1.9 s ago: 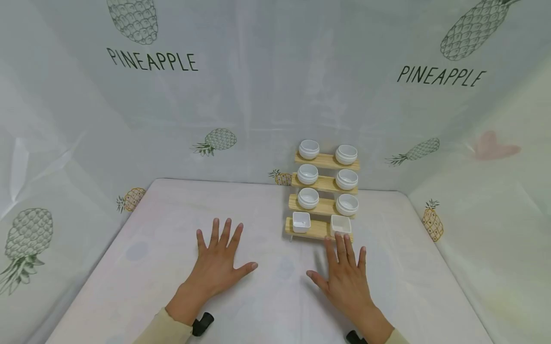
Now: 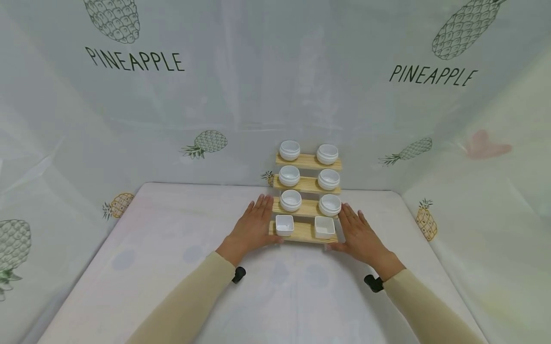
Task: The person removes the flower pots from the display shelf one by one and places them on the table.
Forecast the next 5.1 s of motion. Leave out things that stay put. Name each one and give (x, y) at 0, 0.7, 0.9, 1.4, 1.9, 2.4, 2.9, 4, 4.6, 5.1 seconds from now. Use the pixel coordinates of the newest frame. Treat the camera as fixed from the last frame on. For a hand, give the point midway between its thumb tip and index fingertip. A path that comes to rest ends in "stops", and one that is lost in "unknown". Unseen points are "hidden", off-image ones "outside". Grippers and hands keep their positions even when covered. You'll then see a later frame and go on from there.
wooden tiered display shelf: (307, 197) (285, 197) stops
square white pot: (284, 225) (284, 225) (284, 225) (284, 225) (284, 225) (284, 225) (284, 225) (262, 224) stops
right hand: (336, 228) (316, 225) (314, 226) (313, 225) (312, 224) (312, 224) (312, 224) (312, 223) (321, 215) (317, 211)

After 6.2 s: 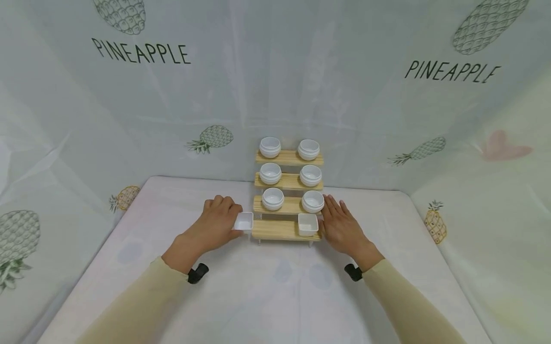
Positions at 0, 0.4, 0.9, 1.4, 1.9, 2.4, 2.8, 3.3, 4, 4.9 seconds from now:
square white pot: (244, 222) (223, 218) (233, 221) (240, 212) (239, 212) (231, 213) stops
left hand: (240, 226) (218, 221) (231, 223) (238, 214) (235, 214) (227, 213) (227, 213) (227, 212) (270, 214) (307, 225)

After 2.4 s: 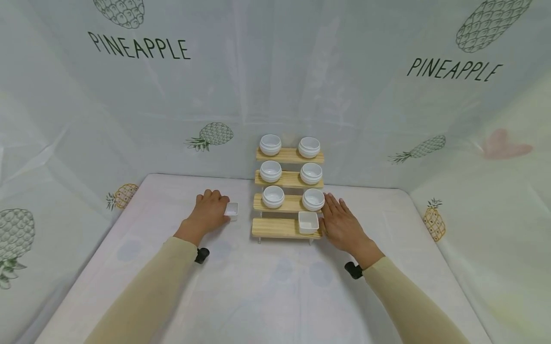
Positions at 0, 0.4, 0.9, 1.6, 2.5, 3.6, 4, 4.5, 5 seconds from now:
square off-white pot: (308, 223) (308, 223) (308, 223) (308, 223) (310, 222) (275, 239) (224, 230) (202, 210) (204, 209)
left hand: (227, 212) (226, 212) (226, 211) (271, 213) (308, 223) (270, 244) (218, 233) (195, 213) (199, 210)

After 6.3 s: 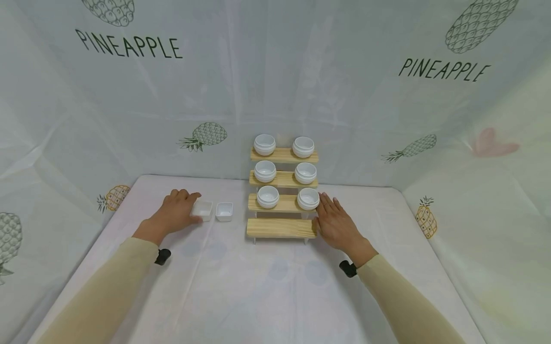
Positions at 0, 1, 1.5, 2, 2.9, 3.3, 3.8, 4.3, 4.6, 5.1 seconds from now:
round white pot: (308, 199) (308, 199) (308, 199) (311, 198) (311, 198) (308, 198) (309, 198) (307, 203) (305, 206) (287, 219)
left hand: (198, 208) (289, 201) (309, 202) (311, 201) (311, 201) (307, 199) (309, 199) (308, 206) (304, 210) (283, 223)

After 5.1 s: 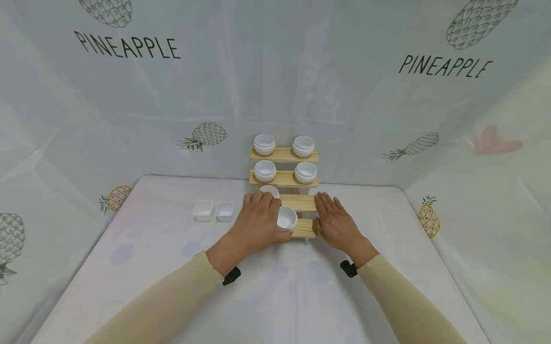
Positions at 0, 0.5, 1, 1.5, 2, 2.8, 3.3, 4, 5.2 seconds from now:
round white pot: (287, 219) (231, 227) (224, 233) (223, 232) (224, 230) (223, 228) hidden hidden hidden
round white pot: (269, 194) (269, 194) (269, 194) (269, 194) (269, 194) (269, 194) (269, 194) (268, 197) (258, 211)
left hand: (283, 223) (229, 231) (221, 237) (220, 236) (221, 233) (221, 232) (247, 212) (266, 199) (256, 214)

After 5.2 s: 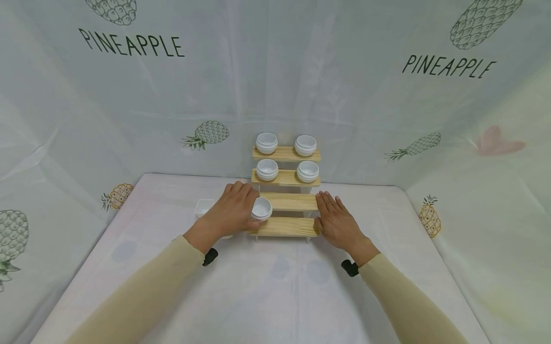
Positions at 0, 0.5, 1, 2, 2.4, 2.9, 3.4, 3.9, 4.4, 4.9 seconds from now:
round white pot: (261, 209) (227, 213) (194, 222) (202, 227) stops
left hand: (258, 212) (222, 217) (189, 227) (196, 231) (197, 231) (196, 231) (195, 220) (239, 191) (293, 175) (311, 173)

